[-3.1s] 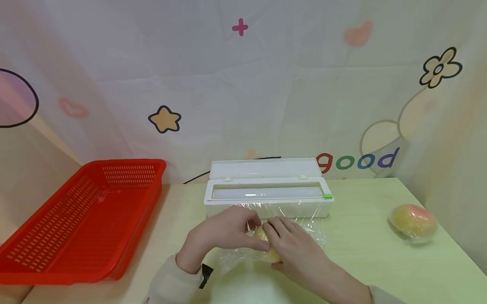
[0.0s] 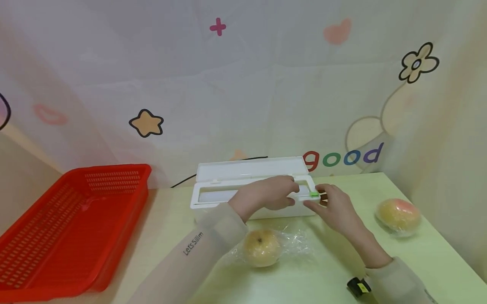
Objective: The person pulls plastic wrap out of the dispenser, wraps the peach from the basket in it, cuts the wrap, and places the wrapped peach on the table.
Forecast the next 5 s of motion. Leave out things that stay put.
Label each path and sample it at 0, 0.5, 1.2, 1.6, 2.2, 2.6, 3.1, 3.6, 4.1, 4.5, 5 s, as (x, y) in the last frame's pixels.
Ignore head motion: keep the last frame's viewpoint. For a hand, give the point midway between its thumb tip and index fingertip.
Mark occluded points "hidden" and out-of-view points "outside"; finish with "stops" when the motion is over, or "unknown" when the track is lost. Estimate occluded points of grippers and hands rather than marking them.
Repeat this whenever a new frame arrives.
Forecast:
left hand: (294, 196) (306, 198) (309, 197) (306, 197) (304, 201) (296, 199) (292, 192) (270, 193) (241, 195) (229, 198) (226, 200)

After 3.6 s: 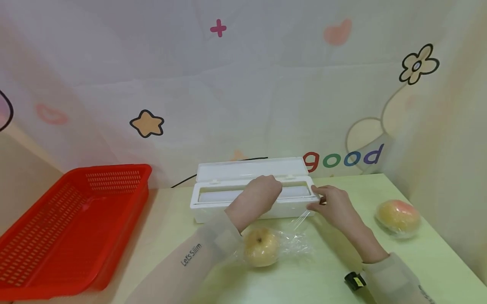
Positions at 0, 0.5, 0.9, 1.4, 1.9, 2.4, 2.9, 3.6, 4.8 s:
yellow-pink peach: (261, 247) (261, 247) (261, 247) (261, 247) (261, 247) (261, 247) (263, 245) (263, 240) (262, 237)
left hand: (270, 194) (241, 195) (229, 199) (226, 200) (210, 201) (236, 212) (262, 247) (262, 236) (259, 227)
right hand: (307, 194) (306, 195) (306, 194) (307, 194) (306, 193) (306, 193) (307, 193) (306, 194) (295, 196)

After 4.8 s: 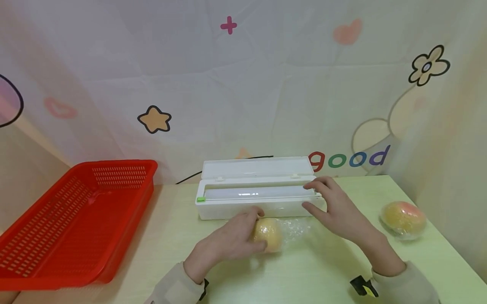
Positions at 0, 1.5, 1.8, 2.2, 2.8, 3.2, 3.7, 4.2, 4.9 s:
yellow-pink peach: (267, 236) (264, 232) (265, 237) (269, 233) (273, 219) (272, 217) (272, 215) (269, 213) (267, 213)
clear plastic wrap sheet: (275, 231) (264, 232) (265, 237) (267, 233) (272, 219) (270, 217) (271, 215) (269, 213) (267, 212)
left hand: (264, 225) (265, 226) (266, 224) (258, 216) (251, 211) (254, 208) (258, 203) (260, 202) (262, 204)
right hand: (301, 195) (267, 228) (265, 232) (269, 229) (271, 217) (271, 215) (270, 213) (269, 210) (267, 210)

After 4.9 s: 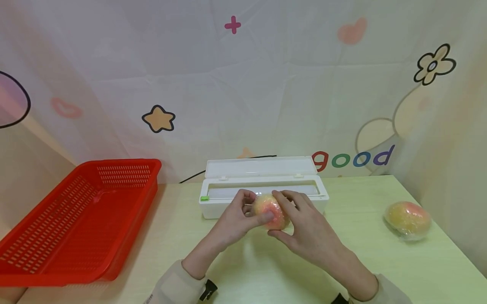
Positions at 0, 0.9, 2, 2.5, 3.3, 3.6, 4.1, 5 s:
yellow-pink peach: (270, 212) (261, 204) (266, 203) (267, 202) (273, 206) stops
clear plastic wrap sheet: (270, 211) (262, 204) (269, 202) (269, 200) (275, 204) (275, 204) stops
left hand: (265, 203) (256, 196) (260, 197) (260, 197) (265, 200) stops
right hand: (271, 210) (274, 204) (287, 200) (283, 200) (290, 198) (290, 195) (291, 197) (287, 198)

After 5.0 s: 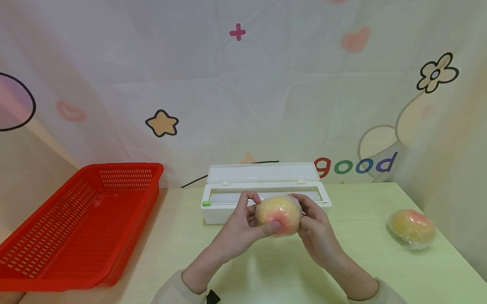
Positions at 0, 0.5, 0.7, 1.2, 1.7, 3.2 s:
yellow-pink peach: (278, 215) (275, 215) (272, 214) (266, 215) (265, 225) (304, 227)
clear plastic wrap sheet: (279, 215) (275, 214) (272, 214) (266, 215) (265, 225) (301, 227)
left hand: (270, 210) (266, 208) (264, 206) (261, 203) (251, 200) (271, 214)
right hand: (290, 204) (286, 203) (284, 202) (272, 211) (263, 219) (296, 219)

